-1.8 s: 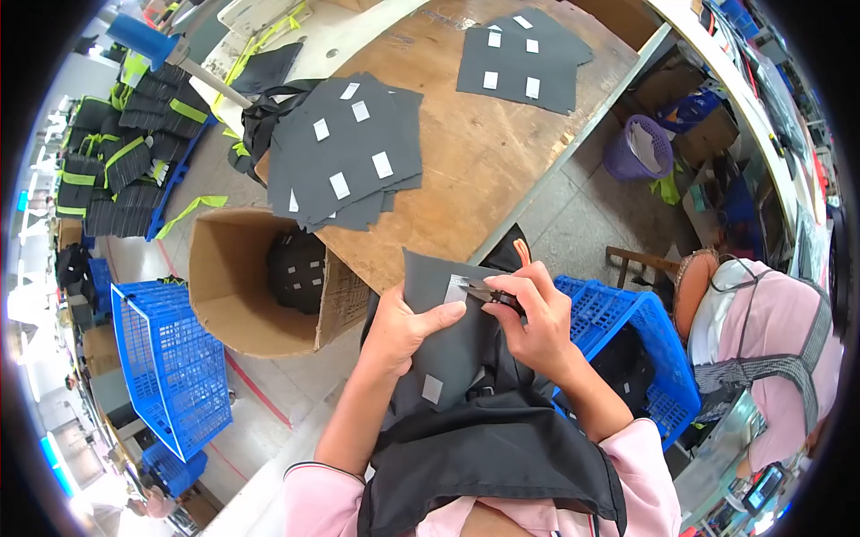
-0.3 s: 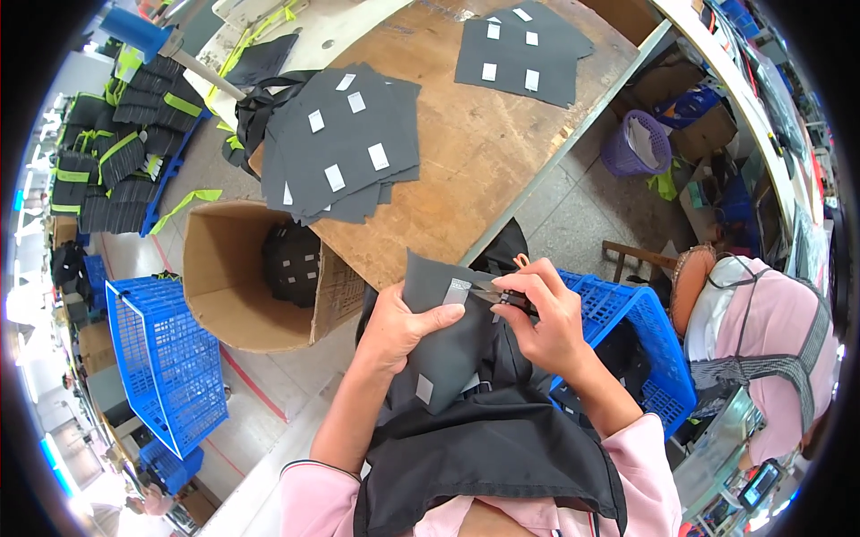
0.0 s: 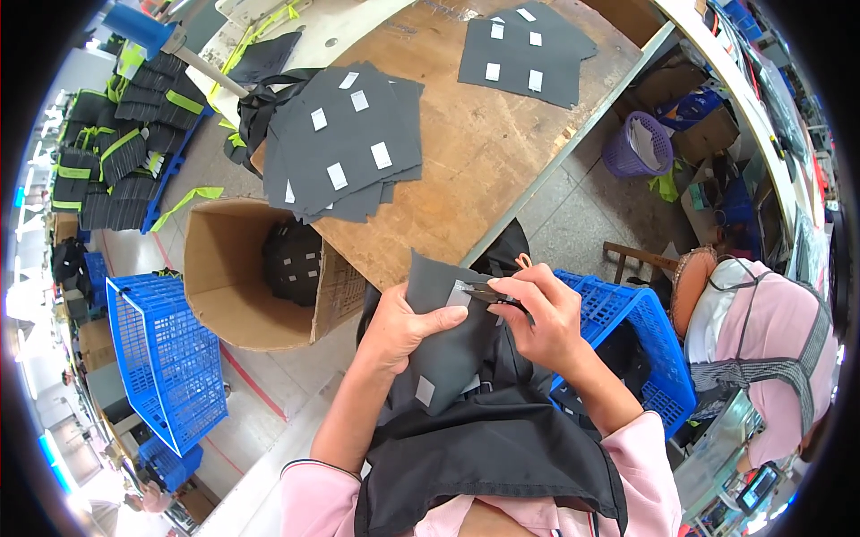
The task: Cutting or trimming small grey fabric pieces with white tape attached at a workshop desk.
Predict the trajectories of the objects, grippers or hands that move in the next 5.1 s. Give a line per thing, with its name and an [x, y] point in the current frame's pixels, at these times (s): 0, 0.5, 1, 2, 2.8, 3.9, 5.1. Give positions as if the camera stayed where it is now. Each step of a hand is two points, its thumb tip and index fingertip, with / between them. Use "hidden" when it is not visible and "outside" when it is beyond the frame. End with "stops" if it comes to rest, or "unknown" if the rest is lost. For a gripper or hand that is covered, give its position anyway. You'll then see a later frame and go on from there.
black thread snips with orange cord: [494, 295] [499, 293] [517, 285] [550, 167] hidden [510, 277] [499, 297]
grey fabric piece with white tape: [445, 329] [447, 329] [467, 327] [372, 207] [358, 137] stops
grey fabric piece with white tape: [516, 56] [516, 56] [516, 56] [516, 56] [464, 185] [442, 320] [440, 320]
left hand: [465, 312]/[457, 288] [466, 312]/[461, 291] [457, 289]/[454, 277] [355, 174]/[343, 158] [417, 124]/[435, 132] [445, 274]/[456, 271] [453, 292]/[451, 295]
right hand: [499, 305]/[501, 287] [496, 299]/[498, 283] [486, 297]/[495, 284] [536, 174]/[545, 149] [516, 233]/[503, 220] [476, 278]/[480, 270] [518, 314]/[511, 293]

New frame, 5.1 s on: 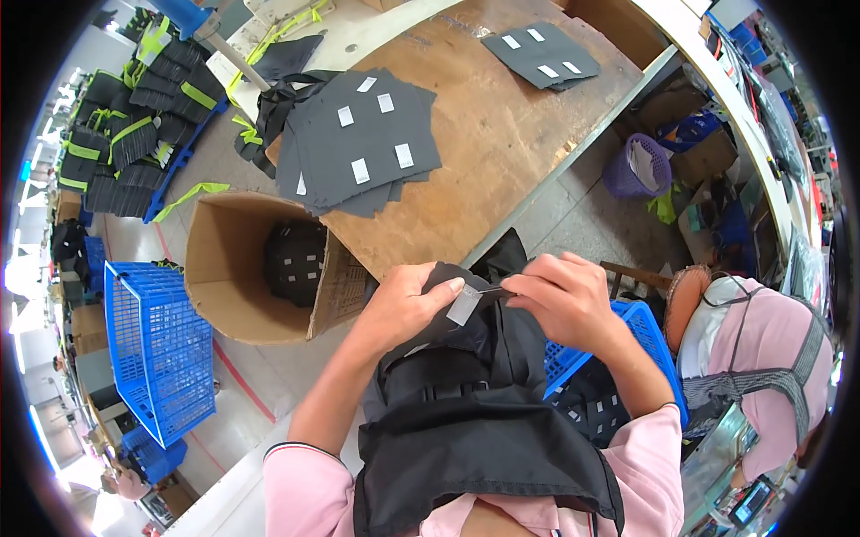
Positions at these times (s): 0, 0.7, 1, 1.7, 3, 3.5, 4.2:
black thread snips with orange cord: [499, 289] [513, 256] [504, 273] [513, 260] [500, 284] [514, 293] [529, 285]
grey fabric piece with white tape: [441, 311] [450, 300] [454, 305] [443, 281] [454, 314] [451, 317] [462, 314]
left hand: [455, 282]/[452, 288] [459, 266]/[460, 260] [459, 278]/[462, 271] [437, 253]/[435, 248] [472, 297]/[471, 273] [473, 300]/[471, 278] [461, 291]/[461, 280]
right hand: [517, 307]/[511, 284] [494, 265]/[510, 239] [500, 284]/[504, 258] [511, 269]/[516, 253] [498, 296]/[500, 270] [498, 298]/[503, 275] [501, 306]/[512, 304]

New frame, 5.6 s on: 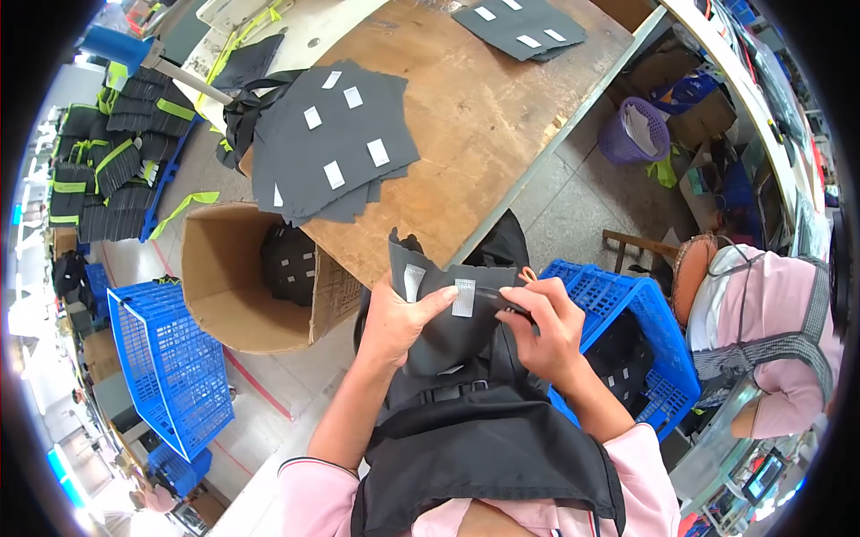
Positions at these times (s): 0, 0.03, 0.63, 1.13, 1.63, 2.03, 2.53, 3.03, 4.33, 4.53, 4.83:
black thread snips with orange cord: [501, 299] [502, 302] [516, 73] [538, 92] [504, 275] [496, 279] [482, 282] [508, 253] [499, 288] [512, 281] [509, 296]
grey fabric piece with white tape: [445, 315] [445, 315] [320, 162] [323, 154] stops
grey fabric piece with white tape: [520, 26] [520, 26] [520, 26] [506, 46] [454, 268] [433, 303] [440, 315] [460, 327] [443, 330] [439, 325] [426, 274]
left hand: [457, 290]/[441, 278] [456, 290]/[440, 278] [313, 137]/[249, 113] [373, 141]/[364, 131] [436, 234]/[440, 228] [428, 254]/[442, 265] [431, 262]/[449, 270] [453, 288]/[454, 265] [460, 292]/[462, 281] [445, 282]/[448, 269] [393, 245]/[398, 232]
right hand: [503, 308]/[507, 291] [503, 310]/[506, 293] [522, 80]/[527, 51] [541, 97]/[537, 84] [480, 271]/[476, 240] [487, 286]/[493, 258] [482, 291]/[482, 271] [488, 275]/[500, 283] [498, 294]/[503, 276] [500, 282]/[510, 263] [489, 301]/[477, 304]

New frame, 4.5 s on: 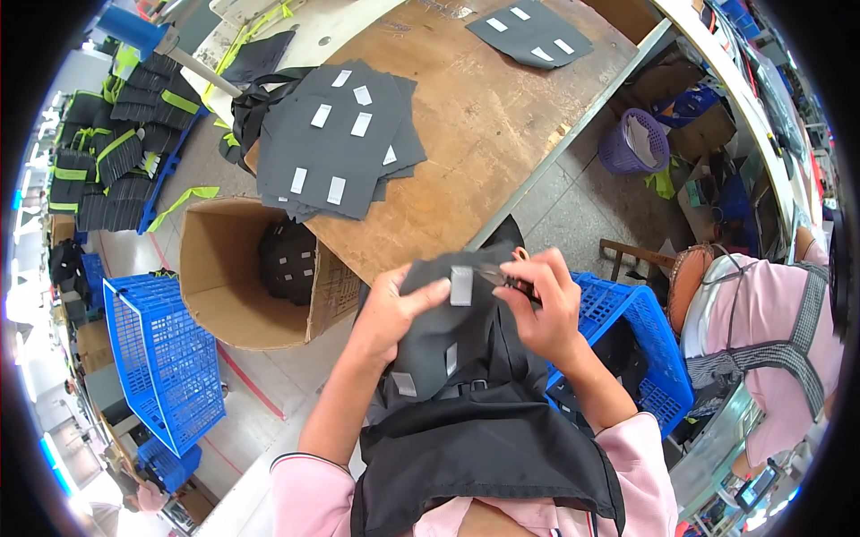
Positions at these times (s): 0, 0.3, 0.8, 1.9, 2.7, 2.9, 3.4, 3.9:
black thread snips with orange cord: [512, 282] [508, 298] [521, 263] [485, 295] [528, 292] [512, 279] [514, 297] [510, 298]
grey fabric piece with white tape: [441, 322] [430, 273] [467, 269] [454, 325] [457, 319] [460, 328] [457, 312] [459, 314]
left hand: [447, 281]/[449, 269] [398, 243]/[402, 231] [481, 298]/[429, 190] [449, 289]/[455, 276] [436, 276]/[435, 261] [464, 303]/[457, 265] [440, 282]/[440, 272] [442, 288]/[440, 275]
right hand: [500, 283]/[510, 265] [488, 302]/[476, 305] [487, 275]/[492, 268] [490, 309]/[496, 287] [498, 303]/[506, 293] [481, 284]/[499, 285] [507, 305]/[520, 281] [506, 305]/[512, 288]

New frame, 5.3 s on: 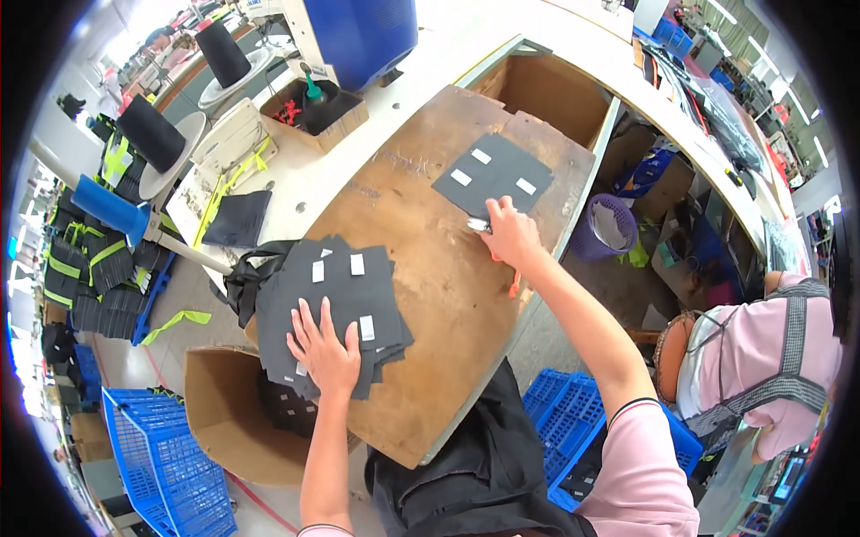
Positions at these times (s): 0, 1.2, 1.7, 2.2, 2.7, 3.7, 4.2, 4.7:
black thread snips with orange cord: [482, 227] [477, 449] [469, 457] [466, 458] [497, 433] [485, 446] [492, 452] [487, 446]
grey fabric piece with white tape: [492, 179] [443, 443] [443, 448] [440, 456] [435, 461] [445, 471] stops
left hand: [353, 327]/[325, 301] [427, 434]/[436, 437] [425, 439]/[437, 438] [429, 445]/[439, 448] [431, 456]/[435, 456] [455, 459]/[453, 446] stops
right hand: [484, 227]/[496, 211] [478, 455]/[480, 441] [472, 462]/[474, 449] [470, 463]/[469, 453] [492, 443]/[495, 428] [489, 453]/[483, 438] [492, 456]/[493, 447] [484, 450]/[487, 441]

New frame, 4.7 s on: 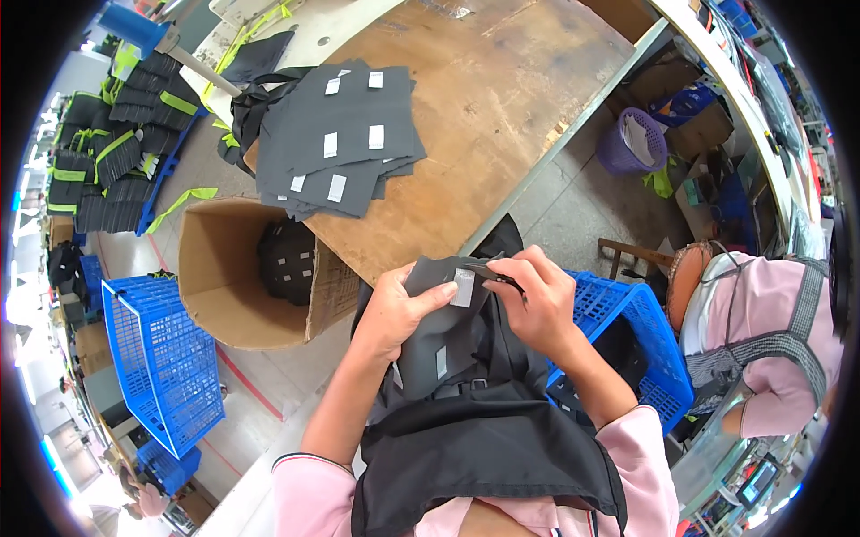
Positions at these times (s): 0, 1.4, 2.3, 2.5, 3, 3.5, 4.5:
black thread snips with orange cord: [496, 277] [515, 264] [508, 277] [498, 270] [479, 291] [475, 292] [481, 222]
grey fabric piece with white tape: [441, 326] [439, 320] [448, 314] [450, 319] [450, 319] [451, 323] [329, 154]
left hand: [455, 286]/[455, 275] [459, 296]/[455, 279] [432, 264]/[430, 250] [448, 283]/[445, 265] [440, 279]/[429, 256] [443, 282]/[430, 259] [304, 144]/[274, 135]
right hand: [491, 285]/[498, 266] [498, 279]/[509, 248] [483, 296]/[482, 291] [471, 291]/[474, 284] [481, 303]/[485, 280] [479, 304]/[480, 281] [459, 223]/[451, 222]

